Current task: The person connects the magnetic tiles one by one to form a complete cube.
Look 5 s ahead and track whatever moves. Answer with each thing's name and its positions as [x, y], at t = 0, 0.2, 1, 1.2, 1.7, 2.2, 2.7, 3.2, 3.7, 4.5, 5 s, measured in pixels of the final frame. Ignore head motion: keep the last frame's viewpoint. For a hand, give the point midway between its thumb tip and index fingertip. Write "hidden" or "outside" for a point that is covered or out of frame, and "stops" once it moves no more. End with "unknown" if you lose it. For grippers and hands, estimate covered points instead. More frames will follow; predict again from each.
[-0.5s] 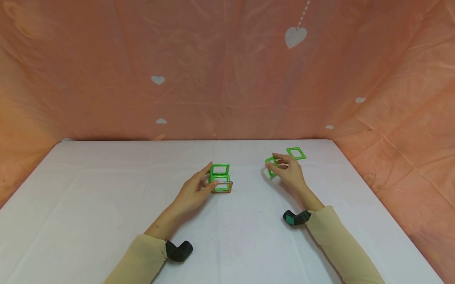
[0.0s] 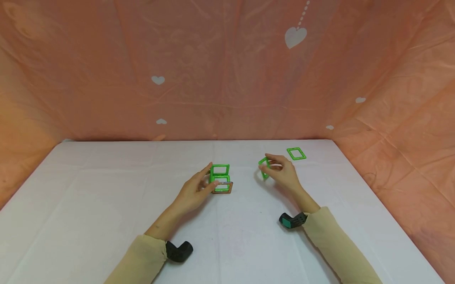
green square magnetic tile: [264, 168] [262, 168] [250, 168] [247, 169] [242, 170] [236, 174] [235, 176] [233, 177] stops
right hand: [261, 161] [258, 161] [247, 162] [244, 164] [240, 165] [235, 171] [233, 173] [230, 176] stops

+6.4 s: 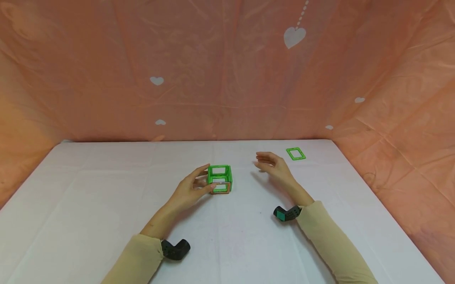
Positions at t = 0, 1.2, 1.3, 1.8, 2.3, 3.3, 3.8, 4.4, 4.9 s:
right hand: [254, 159] [285, 149] [288, 149] [299, 149] [298, 153] [295, 154] [297, 151] [295, 151] [287, 152]

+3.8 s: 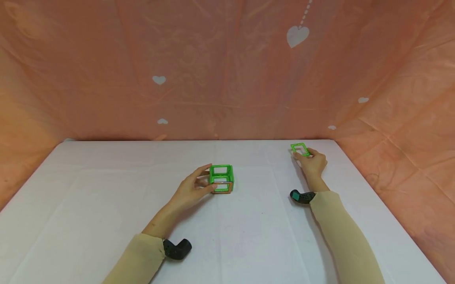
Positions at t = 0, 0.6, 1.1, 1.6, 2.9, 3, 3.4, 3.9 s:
green square magnetic tile: [301, 150] [298, 150] [290, 150] [282, 150] [265, 152] [264, 152] [258, 153] [252, 157]
right hand: [299, 151] [297, 151] [289, 152] [281, 152] [264, 153] [263, 154] [258, 155] [252, 158]

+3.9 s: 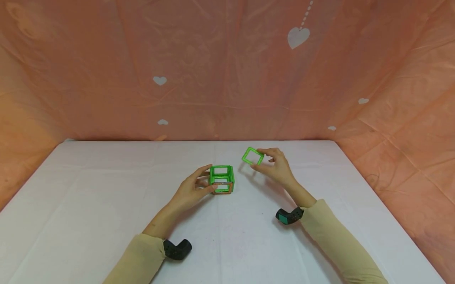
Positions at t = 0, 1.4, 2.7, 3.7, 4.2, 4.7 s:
green square magnetic tile: [253, 157] [233, 167] [223, 172] stops
right hand: [252, 158] [232, 168] [223, 173] [223, 174] [231, 167] [228, 181]

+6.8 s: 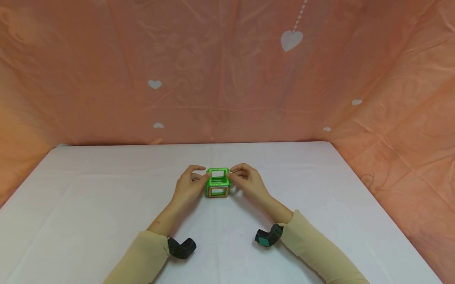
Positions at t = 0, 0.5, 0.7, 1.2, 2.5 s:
right hand: [226, 174] [223, 170] [223, 170] [223, 169] [216, 171]

